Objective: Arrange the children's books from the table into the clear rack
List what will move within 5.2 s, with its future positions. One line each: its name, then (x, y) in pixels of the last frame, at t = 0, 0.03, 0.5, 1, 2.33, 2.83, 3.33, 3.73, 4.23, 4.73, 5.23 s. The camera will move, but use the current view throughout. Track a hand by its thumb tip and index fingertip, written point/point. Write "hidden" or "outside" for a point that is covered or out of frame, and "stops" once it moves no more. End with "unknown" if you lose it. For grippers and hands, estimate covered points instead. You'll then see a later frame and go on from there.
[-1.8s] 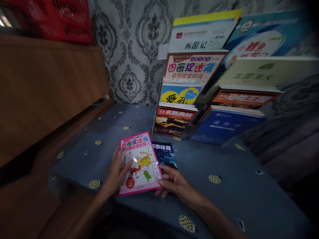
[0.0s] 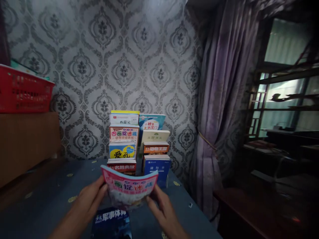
pink picture puzzle book: (129, 189) (132, 184) (165, 110) (157, 113) (152, 122) stops
left hand: (108, 187)/(111, 181) (113, 181)/(115, 178) (144, 112)/(147, 115) (144, 111)/(144, 113) (143, 116)/(144, 116) (141, 110)/(141, 111) (141, 116)/(139, 109) (133, 119)/(133, 113) (117, 108)/(116, 106) (117, 116)/(117, 112) (113, 121)/(113, 123)
right hand: (146, 199)/(144, 181) (148, 192)/(145, 176) (176, 117)/(175, 113) (166, 118)/(164, 114) (159, 130)/(157, 131) (163, 134)/(162, 131) (160, 131)/(159, 127) (158, 121)/(158, 120) (161, 116)/(162, 113) (140, 118)/(135, 114) (139, 123)/(136, 115)

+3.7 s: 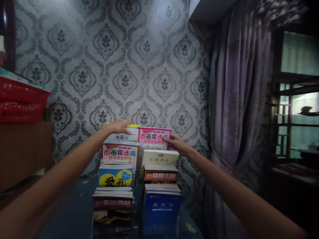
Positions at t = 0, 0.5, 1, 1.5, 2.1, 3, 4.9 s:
left hand: (130, 134)/(132, 126) (111, 120)/(112, 117) (111, 129)/(113, 125) (106, 135)/(107, 138) (76, 221)/(80, 217) outside unknown
right hand: (162, 137)/(162, 136) (166, 131)/(168, 128) (139, 132)/(134, 128) (137, 139)/(135, 129) outside outside outside

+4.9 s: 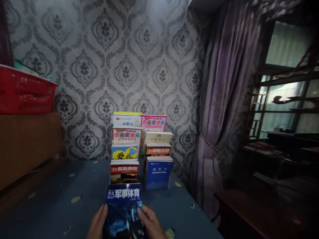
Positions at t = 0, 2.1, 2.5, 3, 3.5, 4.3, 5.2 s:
dark blue military sports book: (124, 214) (177, 115) (159, 119) (167, 118) (162, 175) (146, 200) (146, 200)
cream and green Three Kingdoms book: (158, 138) (158, 138) (158, 138) (158, 138) (162, 138) (158, 136) (159, 124)
right hand: (137, 208)/(129, 210) (183, 116)/(188, 117) (167, 119)/(168, 117) (175, 119)/(180, 120) (176, 170)/(176, 174) (171, 158)/(172, 157) (160, 136)/(161, 137)

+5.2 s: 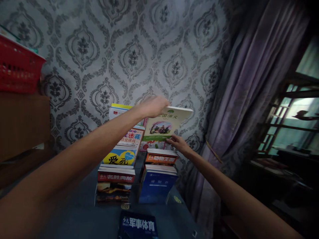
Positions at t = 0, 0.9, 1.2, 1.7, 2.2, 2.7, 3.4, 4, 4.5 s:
dark blue military sports book: (138, 228) (138, 228) (138, 228) (138, 228) (138, 228) (138, 228) (138, 228) (138, 228) outside
cream and green Three Kingdoms book: (165, 124) (164, 125) (166, 124) (163, 137) (161, 137) (161, 142) stops
left hand: (161, 113)/(164, 112) (162, 111)/(164, 112) (162, 110)/(164, 110) (159, 127)/(161, 126) (156, 128)/(159, 126) (156, 134)/(158, 135) (152, 133)/(157, 132) (119, 231)/(121, 222) (127, 232)/(127, 221)
right hand: (164, 139)/(164, 140) (165, 140)/(167, 140) (167, 141)/(167, 142) (166, 148)/(166, 147) (166, 149)/(165, 146) (167, 146)/(165, 144) (168, 148)/(167, 144) (154, 231)/(155, 212) outside/(150, 228)

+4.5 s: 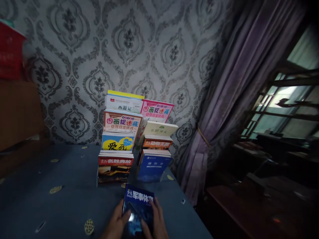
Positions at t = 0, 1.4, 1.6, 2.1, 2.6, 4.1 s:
dark blue military sports book: (139, 214) (177, 112) (166, 117) (154, 131) (157, 130) (157, 129)
cream and green Three Kingdoms book: (159, 131) (149, 127) (144, 126) (156, 120) stops
left hand: (129, 204)/(128, 196) (149, 115)/(152, 116) (147, 116)/(151, 115) (144, 115)/(149, 119) (149, 122)/(150, 121) (127, 116)/(128, 114)
right hand: (145, 218)/(149, 199) (196, 109)/(196, 107) (182, 113)/(181, 110) (163, 130)/(162, 130) (165, 129)/(161, 129) (165, 125)/(167, 118)

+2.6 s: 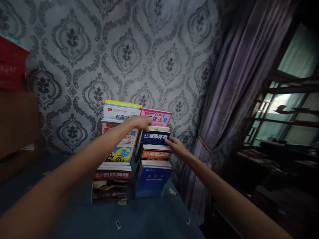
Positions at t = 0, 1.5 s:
left hand: (147, 131)/(148, 130) (124, 125)/(125, 124)
right hand: (163, 138)/(159, 139) (163, 134)/(166, 127)

